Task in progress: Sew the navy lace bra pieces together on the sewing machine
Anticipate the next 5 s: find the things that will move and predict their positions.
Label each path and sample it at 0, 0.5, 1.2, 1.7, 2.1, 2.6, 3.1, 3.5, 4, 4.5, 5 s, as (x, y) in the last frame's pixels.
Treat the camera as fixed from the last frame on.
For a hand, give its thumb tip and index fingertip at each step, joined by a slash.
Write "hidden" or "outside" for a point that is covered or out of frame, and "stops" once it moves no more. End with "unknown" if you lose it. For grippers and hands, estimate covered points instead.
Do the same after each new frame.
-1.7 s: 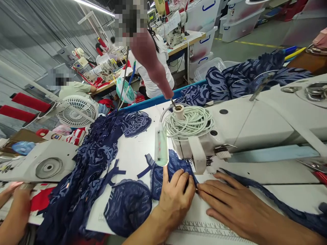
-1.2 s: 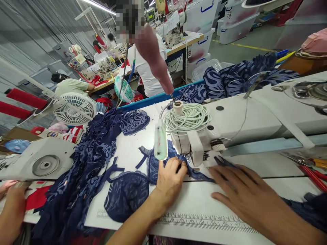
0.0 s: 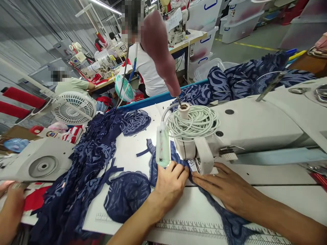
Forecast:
left hand: (179, 171)/(188, 168) (182, 172)/(188, 171) (179, 168)/(185, 163) (183, 176)/(184, 175) (185, 179)/(190, 178) (186, 180)/(192, 176) (188, 182)/(194, 176) (182, 173)/(190, 168) (175, 173)/(183, 167) (184, 175)/(190, 174) (179, 168)/(186, 167)
right hand: (221, 185)/(193, 180) (216, 190)/(192, 182) (218, 187)/(191, 174) (217, 193)/(193, 187) (217, 194)/(193, 188) (215, 195)/(194, 188) (219, 193)/(195, 187) (220, 190)/(191, 179) (218, 187)/(190, 176) (216, 192)/(194, 186) (216, 187)/(190, 177)

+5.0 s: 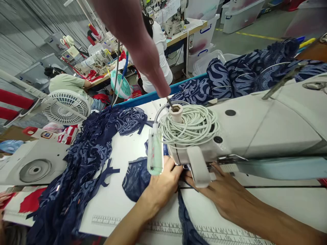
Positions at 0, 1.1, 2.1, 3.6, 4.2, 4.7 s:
navy lace bra: (162, 174) (163, 180) (159, 180) (159, 178) (155, 174) (154, 172)
left hand: (175, 169)/(183, 168) (181, 173)/(187, 166) (183, 175)/(186, 171) (168, 169)/(168, 166) (177, 169)/(182, 168) (178, 171)/(185, 168)
right hand: (214, 188)/(187, 179) (212, 190)/(193, 188) (204, 193)/(189, 183) (197, 164)/(194, 171) (201, 170)/(197, 172) (196, 178)/(190, 179)

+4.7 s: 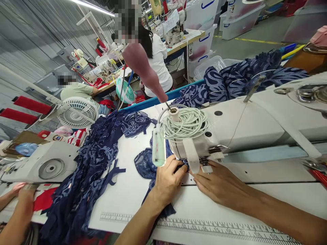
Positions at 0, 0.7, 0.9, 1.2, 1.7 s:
left hand: (180, 169)/(187, 167) (180, 166)/(186, 165) (180, 163)/(183, 164) stops

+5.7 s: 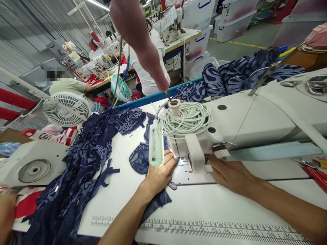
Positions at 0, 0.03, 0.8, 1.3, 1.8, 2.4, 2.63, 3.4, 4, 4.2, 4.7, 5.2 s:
navy lace bra: (151, 163) (151, 164) (150, 175) (153, 187) (148, 197) (143, 228) outside (160, 226) (165, 222) (164, 221) (164, 223) (166, 221)
left hand: (171, 163)/(179, 162) (171, 163)/(179, 163) (158, 170)/(159, 171) (163, 199)/(163, 198) (140, 202)/(139, 209) (131, 242)/(134, 244) outside (149, 225)/(152, 218) (160, 214)/(167, 220) (160, 209)/(162, 213) (161, 208)/(162, 210) (158, 208)/(157, 213)
right hand: (208, 161)/(200, 160) (208, 161)/(200, 160) (202, 170)/(196, 172) (168, 192)/(168, 195) (157, 219)/(155, 198) (162, 225)/(157, 220) (162, 229)/(150, 222) (169, 226)/(170, 232) (169, 213)/(171, 203) (169, 212)/(171, 208) (172, 215)/(168, 214) (182, 212)/(172, 212)

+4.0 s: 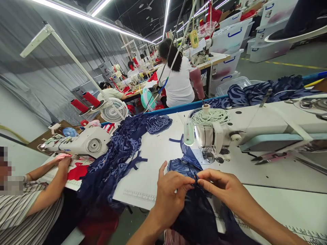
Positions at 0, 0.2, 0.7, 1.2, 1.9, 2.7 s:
navy lace bra: (192, 187) (192, 187) (192, 188) (194, 186) (193, 187) (167, 167)
left hand: (188, 182)/(195, 183) (188, 180)/(190, 180) (189, 180)/(191, 179) (187, 178)/(187, 180) (187, 182)/(185, 184) (190, 179)/(196, 183)
right hand: (197, 179)/(197, 180) (196, 180)/(197, 183) (199, 182)/(195, 184) (207, 183)/(198, 183) (200, 185)/(204, 189) (194, 165)/(190, 169)

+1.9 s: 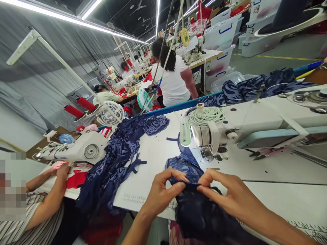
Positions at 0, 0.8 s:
navy lace bra: (193, 189) (166, 169)
left hand: (186, 185)/(184, 187) (190, 181)/(197, 184)
right hand: (200, 186)/(204, 190) (193, 165)/(190, 169)

